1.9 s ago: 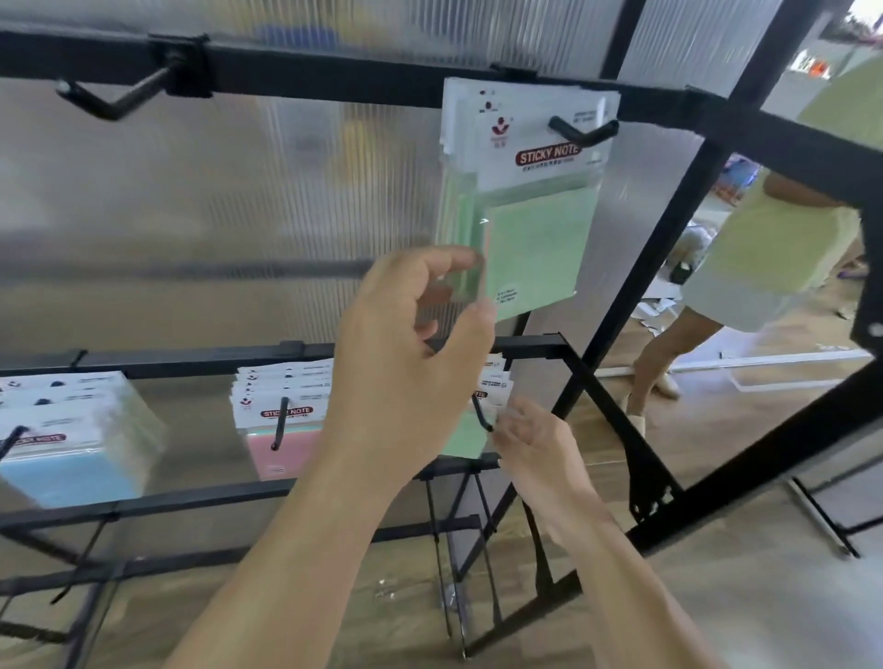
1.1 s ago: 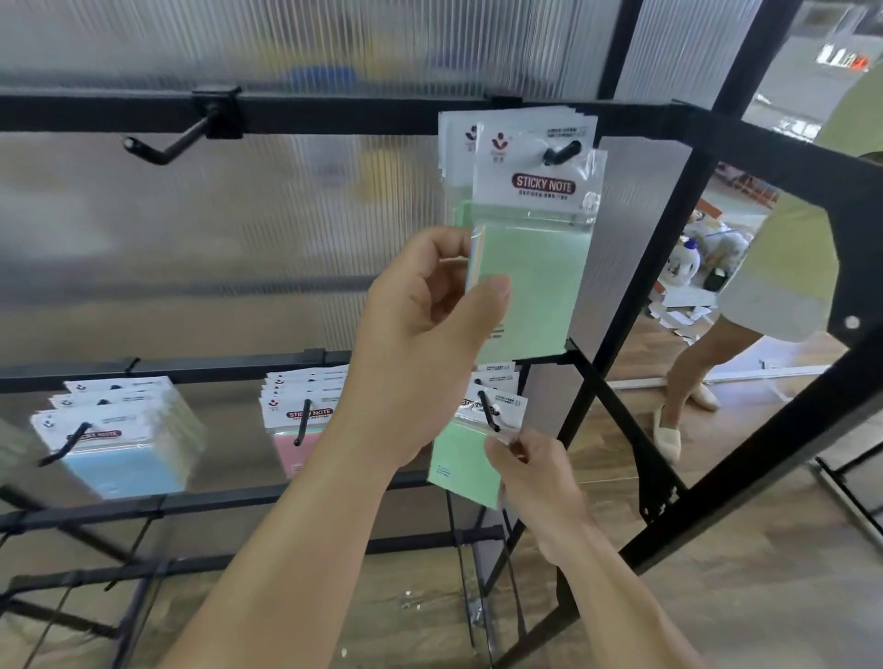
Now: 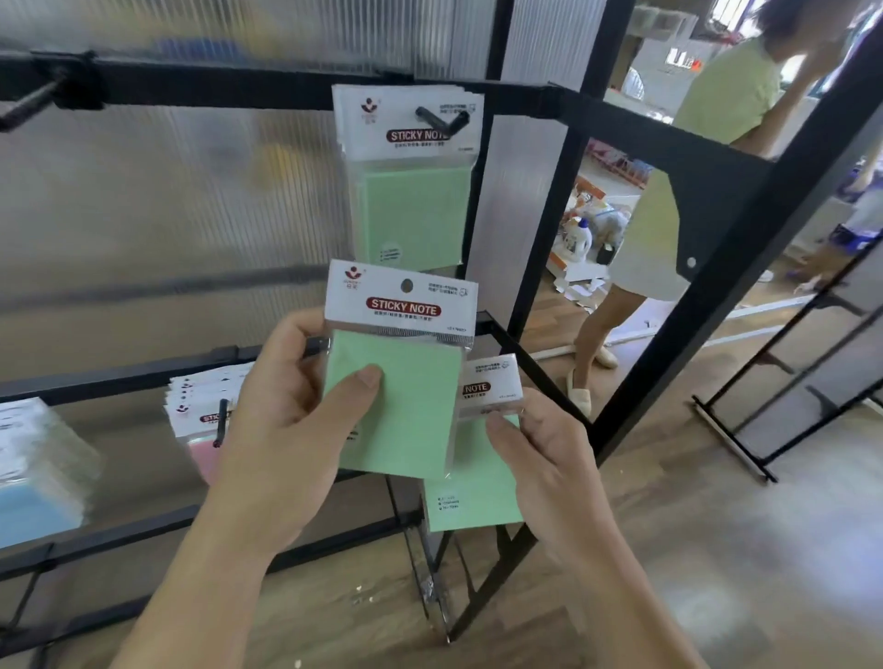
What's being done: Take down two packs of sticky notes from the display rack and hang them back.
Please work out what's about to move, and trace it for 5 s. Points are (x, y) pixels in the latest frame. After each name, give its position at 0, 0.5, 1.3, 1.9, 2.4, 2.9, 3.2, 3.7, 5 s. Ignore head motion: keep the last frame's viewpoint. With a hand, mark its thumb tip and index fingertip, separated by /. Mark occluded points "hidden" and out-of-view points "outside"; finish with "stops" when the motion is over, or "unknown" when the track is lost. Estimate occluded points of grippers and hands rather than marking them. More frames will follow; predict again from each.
green sticky note pack: (397, 372) (491, 481) (867, 631) outside outside outside outside outside outside
green sticky note pack: (477, 447) (575, 578) outside outside outside outside outside outside outside
left hand: (373, 366)/(368, 328) (465, 478)/(472, 458) (871, 621)/(880, 592) outside outside outside outside outside outside
right hand: (495, 411)/(465, 401) (592, 549)/(568, 521) outside outside outside outside outside outside outside

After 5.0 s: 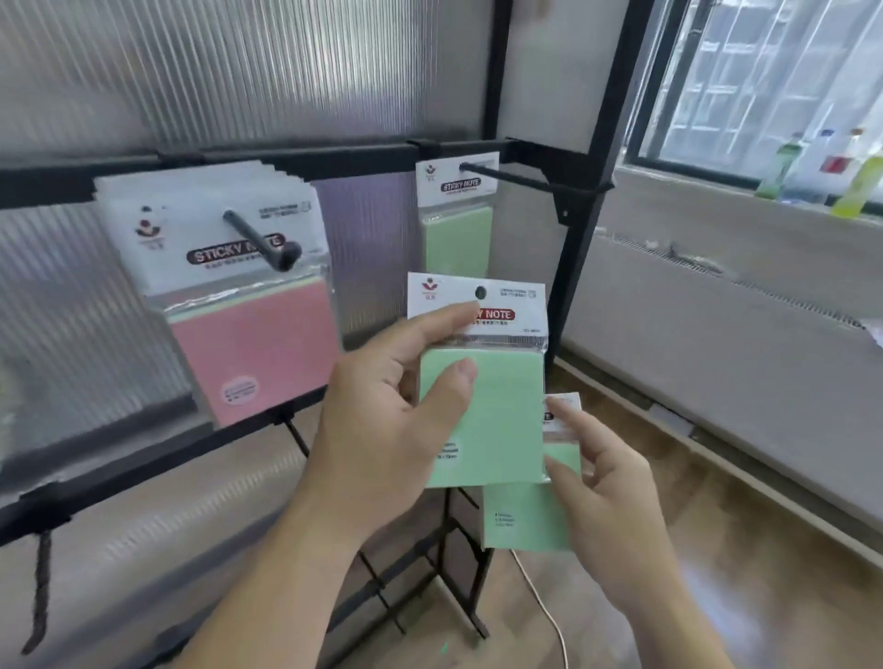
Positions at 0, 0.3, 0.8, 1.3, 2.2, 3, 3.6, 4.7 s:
green sticky note pack: (479, 382) (568, 296) (579, 264) (576, 255) (500, 239) (478, 237) (491, 238) hidden
green sticky note pack: (535, 483) (550, 461) (548, 450) (565, 456) (570, 464) (526, 439) (457, 376) hidden
left hand: (474, 364)/(488, 313) (579, 272)/(585, 204) (589, 240)/(606, 170) (597, 240)/(606, 155) (507, 246)/(494, 175) (469, 310)/(460, 255) (432, 383)/(421, 328) unknown
right hand: (546, 465)/(537, 407) (554, 440)/(538, 414) (552, 438)/(534, 415) (574, 443)/(541, 407) (577, 459)/(549, 422) (529, 428)/(523, 381) (471, 385)/(484, 329) unknown

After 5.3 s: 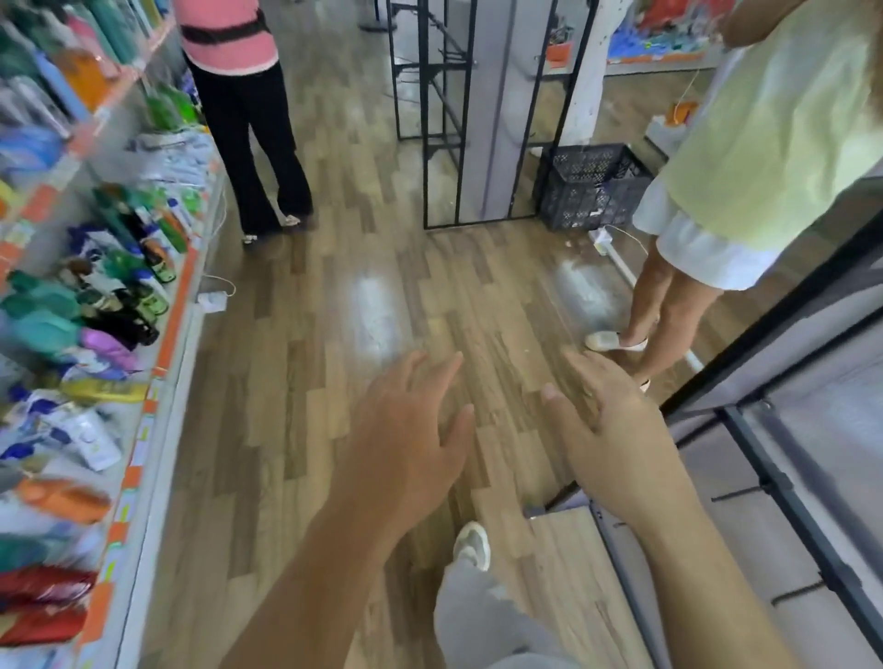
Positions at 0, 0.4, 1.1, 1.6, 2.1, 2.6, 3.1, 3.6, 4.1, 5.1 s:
left hand: (470, 397)/(456, 343) (427, 217)/(417, 191) (373, 71)/(368, 62) (380, 14)/(374, 6) outside outside outside outside outside outside
right hand: (547, 389)/(554, 351) (486, 208)/(496, 190) (409, 71)/(421, 61) (406, 16)/(413, 10) outside outside outside outside stops

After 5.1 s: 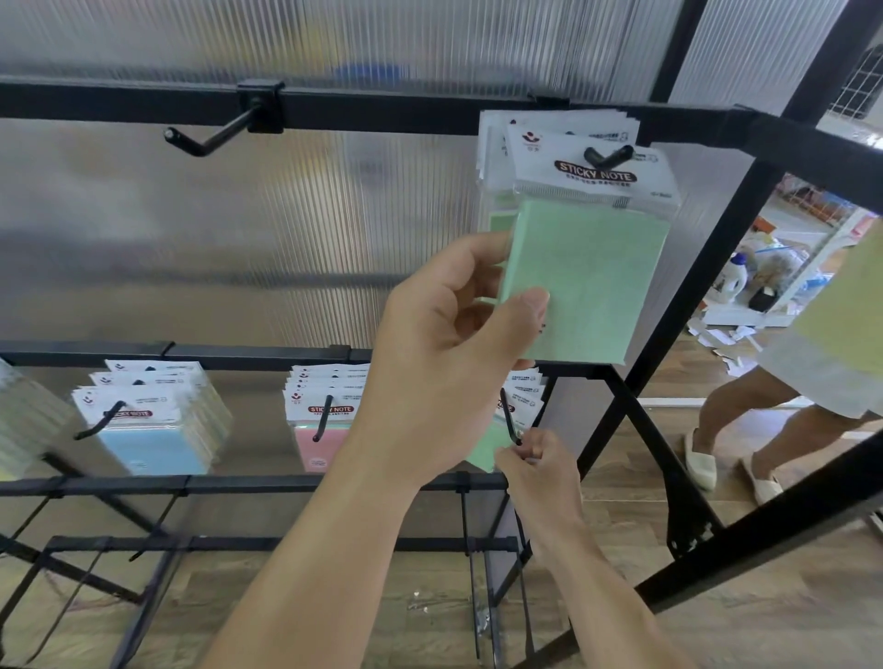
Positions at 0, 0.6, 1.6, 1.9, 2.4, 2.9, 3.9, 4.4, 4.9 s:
green sticky note pack: (586, 248) (510, 300) (647, 662) outside outside outside outside outside outside
green sticky note pack: (502, 430) (493, 469) outside outside outside outside outside outside outside
left hand: (537, 295)/(556, 246) (473, 350)/(480, 326) outside/(660, 649) outside outside outside outside outside outside
right hand: (498, 448)/(516, 430) (496, 453)/(486, 443) outside/(710, 657) outside outside outside outside outside outside

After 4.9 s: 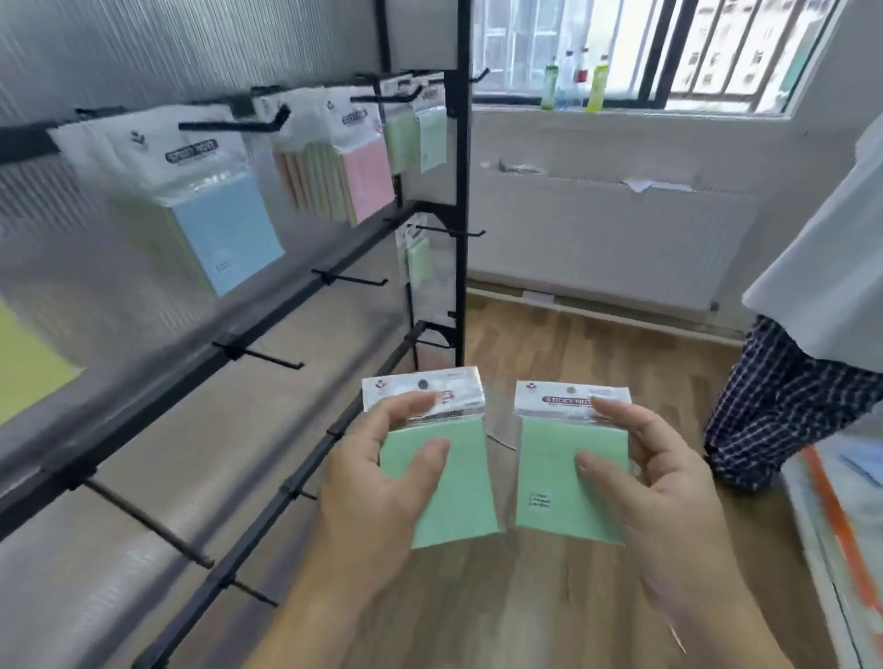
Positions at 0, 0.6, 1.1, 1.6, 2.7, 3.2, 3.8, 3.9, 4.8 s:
green sticky note pack: (435, 457) (465, 208) (497, 110) (496, 100) (434, 114) (431, 118) hidden hidden hidden
green sticky note pack: (571, 461) (521, 245) (507, 211) (511, 223) (457, 222) (439, 210) (463, 233) hidden hidden
left hand: (445, 448)/(442, 404) (467, 194)/(467, 178) (496, 104)/(499, 72) (497, 92)/(493, 48) (423, 131)/(418, 79) (422, 159)/(409, 115) (452, 357)/(408, 351) (458, 397)/(410, 407) unknown
right hand: (578, 457)/(589, 408) (521, 265)/(514, 237) (496, 227)/(482, 220) (498, 246)/(483, 229) (440, 246)/(429, 216) (435, 242)/(426, 206) (445, 328)/(413, 319) (438, 357)/(400, 350) unknown

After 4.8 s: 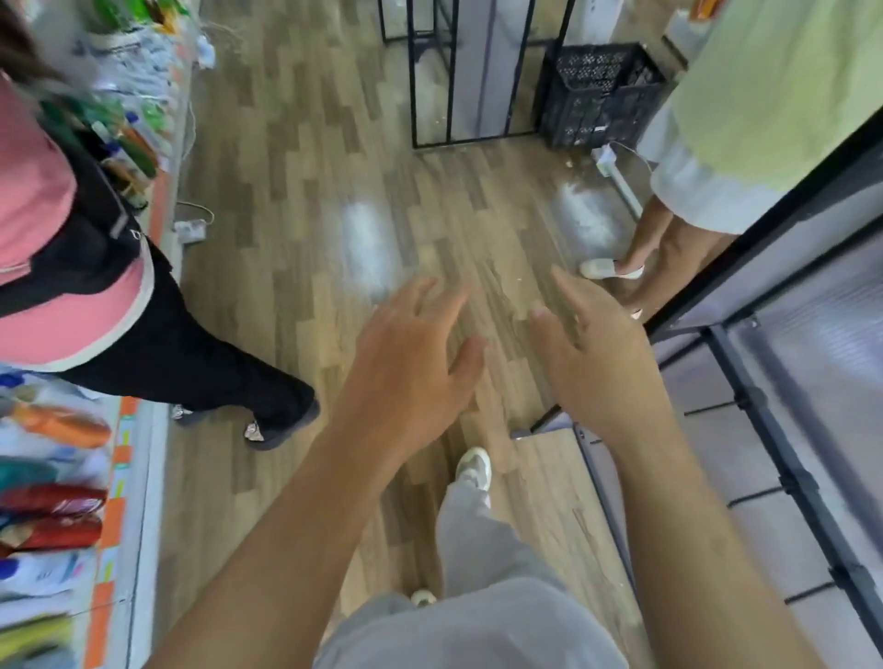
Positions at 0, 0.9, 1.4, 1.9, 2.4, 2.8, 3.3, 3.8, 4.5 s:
left hand: (482, 332)/(468, 271) outside outside outside outside outside outside outside outside
right hand: (530, 301)/(531, 304) outside outside outside outside outside outside outside outside

